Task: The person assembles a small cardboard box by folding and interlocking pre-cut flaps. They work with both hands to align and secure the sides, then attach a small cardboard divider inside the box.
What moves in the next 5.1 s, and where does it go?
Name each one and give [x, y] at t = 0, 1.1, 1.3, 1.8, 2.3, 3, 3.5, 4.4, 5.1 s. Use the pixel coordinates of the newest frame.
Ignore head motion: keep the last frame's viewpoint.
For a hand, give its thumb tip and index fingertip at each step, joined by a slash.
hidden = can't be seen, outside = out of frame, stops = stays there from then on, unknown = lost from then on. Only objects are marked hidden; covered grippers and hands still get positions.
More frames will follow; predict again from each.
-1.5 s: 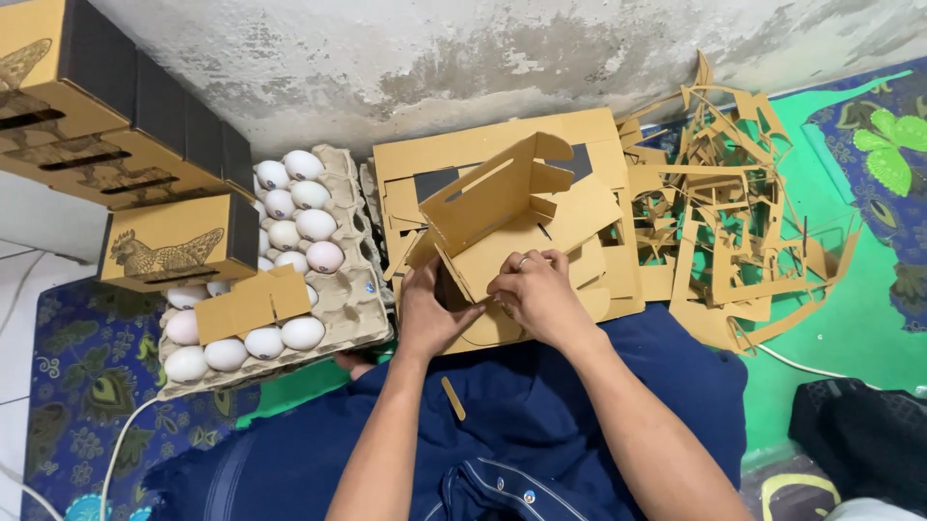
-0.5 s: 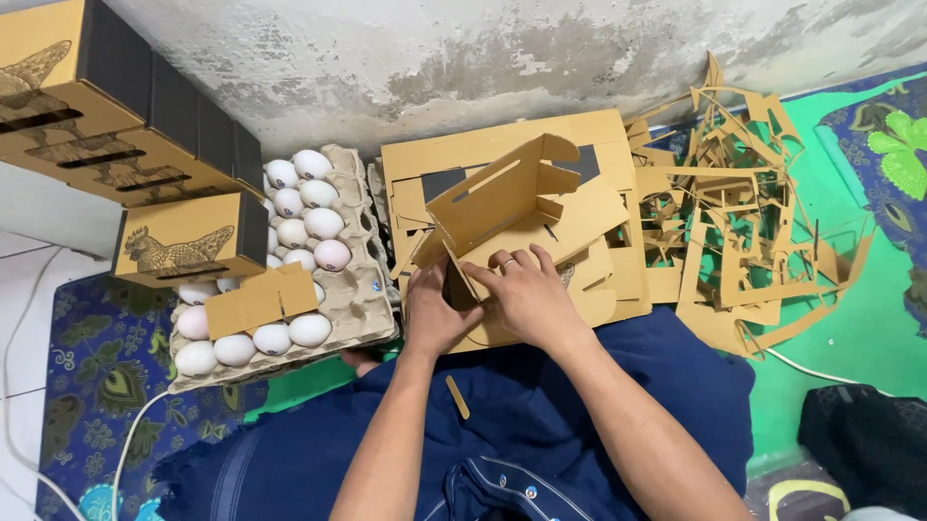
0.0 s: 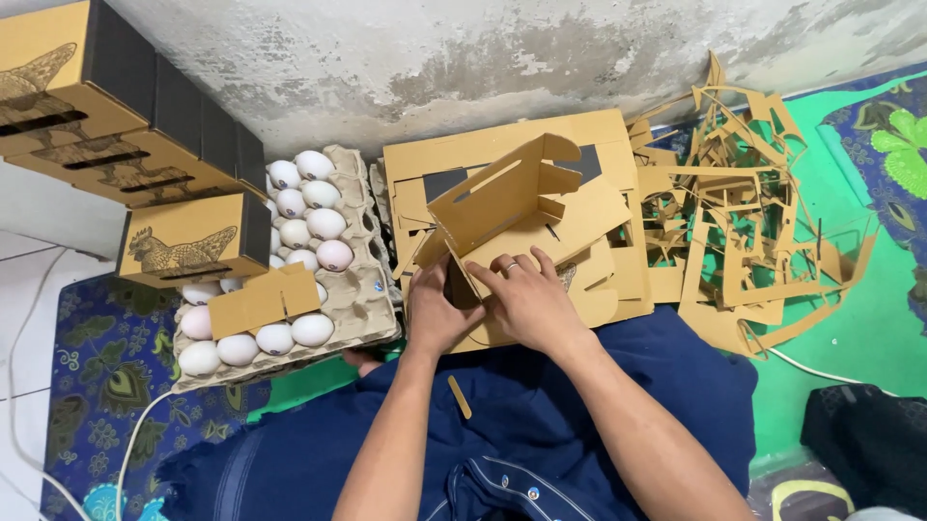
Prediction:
left hand: [497, 306]/[457, 255] [497, 306]/[457, 250] [498, 308]/[456, 249] [494, 309]/[455, 253] [497, 308]/[455, 252] [485, 301]/[454, 253] [483, 303]/[452, 257] [469, 295]/[462, 247] [412, 250]/[418, 225]
right hand: [498, 303]/[471, 269] [478, 298]/[466, 265] [482, 295]/[470, 261] [506, 282]/[504, 245] [506, 283]/[500, 263] [478, 298]/[490, 274] [478, 300]/[486, 277] [479, 294]/[486, 269] [480, 282]/[487, 264]

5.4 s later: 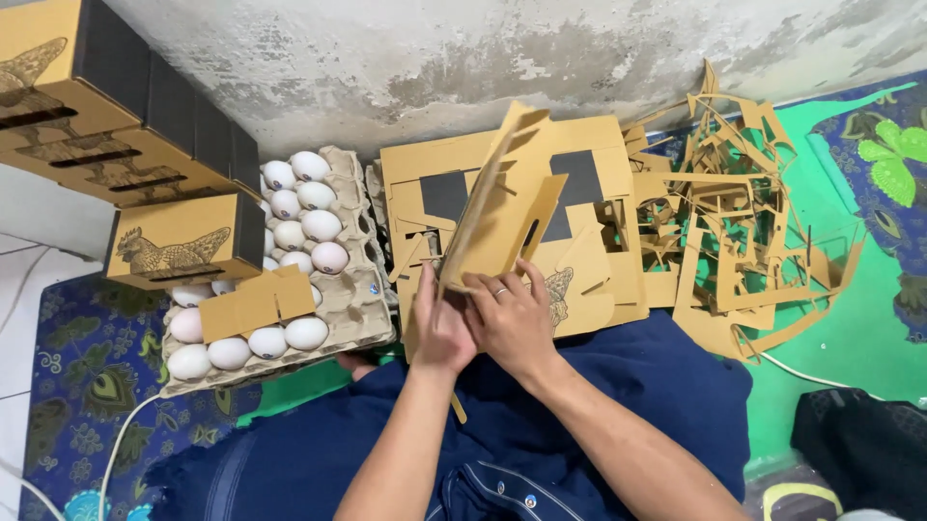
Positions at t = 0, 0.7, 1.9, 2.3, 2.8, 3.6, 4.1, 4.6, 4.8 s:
small brown cardboard box with open lid: [497, 217] [469, 239] [478, 245] [478, 245] [479, 245] [493, 258] [493, 251] [515, 230] [529, 223]
left hand: [421, 258]/[465, 245] [410, 265]/[452, 261] [413, 283]/[441, 273] [415, 284]/[439, 276] [409, 283]/[435, 275] [424, 283]/[457, 274] [420, 281]/[441, 268] [429, 282]/[456, 266] [480, 281]/[473, 265]
right hand: [468, 294]/[465, 276] [457, 295]/[449, 290] [464, 306]/[459, 308] [467, 308]/[460, 310] [458, 313]/[461, 311] [460, 322]/[455, 313] [475, 315]/[469, 305] [471, 293]/[478, 286] [484, 299]/[489, 280]

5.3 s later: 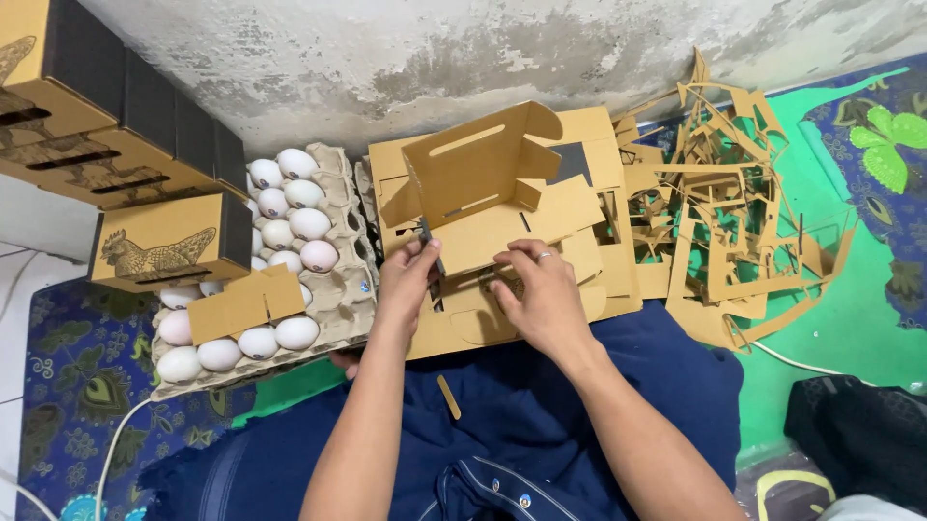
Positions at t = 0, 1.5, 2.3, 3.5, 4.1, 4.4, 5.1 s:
small brown cardboard box with open lid: [481, 205] [465, 202] [464, 201] [457, 197] [455, 196] stops
left hand: [441, 238]/[428, 240] [436, 250]/[411, 219] [495, 247]/[490, 240] [488, 256]/[499, 233] [497, 261]/[499, 251] [504, 262]/[493, 241] [506, 256]/[482, 238]
right hand: [497, 290]/[499, 264] [515, 244]/[535, 232] [516, 250]/[535, 232] [517, 257]/[528, 239] [532, 265]/[525, 240] [555, 241]/[582, 218] [547, 248]/[582, 219]

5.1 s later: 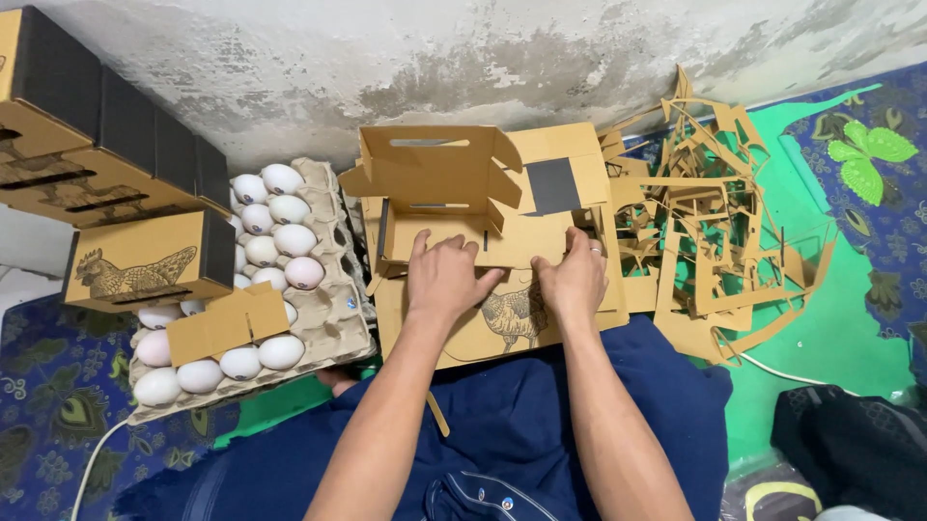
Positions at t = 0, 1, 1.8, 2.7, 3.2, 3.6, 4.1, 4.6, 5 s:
small brown cardboard box with open lid: [439, 211] [444, 216] [442, 215] [438, 208] [431, 210] [437, 206] [438, 215] [452, 234] [454, 245]
left hand: [496, 273]/[472, 254] [510, 276]/[473, 256] [501, 256]/[473, 258] [490, 247]/[470, 231] [502, 243]/[509, 215] [488, 245]/[509, 198] [402, 244]/[362, 220] [455, 309]/[395, 262] [454, 318]/[384, 263]
right hand: [536, 264]/[570, 235] [542, 260]/[570, 229] [522, 261]/[554, 232] [506, 254]/[520, 224] [506, 258]/[520, 233] [506, 259]/[519, 231] [502, 261]/[516, 225] [513, 273]/[514, 224] [525, 289]/[510, 228]

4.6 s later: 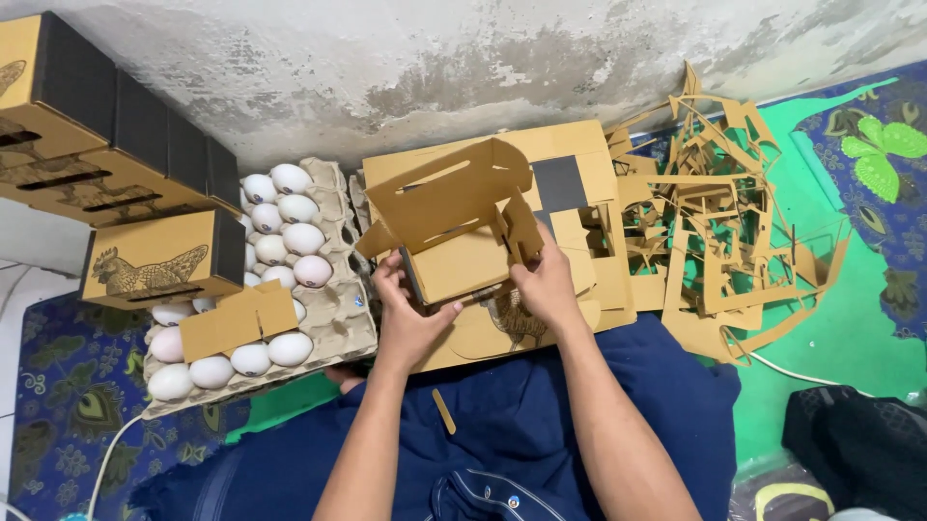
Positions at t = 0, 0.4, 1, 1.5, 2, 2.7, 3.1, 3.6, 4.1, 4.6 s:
small brown cardboard box with open lid: [455, 232] [457, 242] [460, 247] [466, 247] [462, 250] [462, 246] [458, 244] [460, 245] stops
left hand: [458, 307]/[398, 260] [457, 315]/[387, 261] [464, 316]/[414, 264] [469, 326]/[421, 282] [475, 324]/[423, 279] [470, 322]/[419, 273] [466, 322]/[418, 277] [467, 325]/[423, 284] stops
right hand: [516, 271]/[517, 221] [528, 286]/[513, 226] [531, 281]/[520, 244] [533, 276]/[518, 247] [533, 271]/[514, 248] [526, 274]/[513, 235] [530, 271]/[516, 228] [534, 272]/[496, 238] [496, 259]/[502, 242] [500, 259]/[517, 229]

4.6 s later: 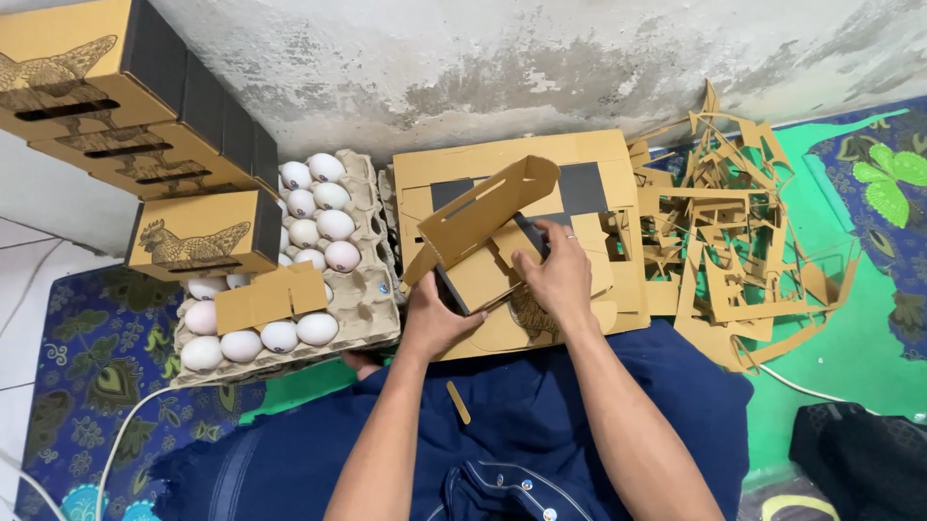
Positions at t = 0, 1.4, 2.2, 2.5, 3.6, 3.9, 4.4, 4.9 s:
small brown cardboard box with open lid: [487, 242] [510, 233] [500, 273] [498, 275] [451, 237] [461, 237] [478, 237] [477, 232]
left hand: [485, 317]/[444, 274] [505, 311]/[448, 229] [512, 304]/[489, 290] [517, 308]/[490, 291] [458, 264]/[445, 298] [447, 282]/[444, 283] [465, 284]/[419, 243] [472, 281]/[418, 243]
right hand: [519, 257]/[536, 229] [527, 248]/[533, 238] [488, 275]/[500, 270] [491, 273]/[494, 277] [490, 265]/[488, 255] [505, 261]/[511, 257] [524, 245]/[532, 243] [521, 262]/[533, 232]

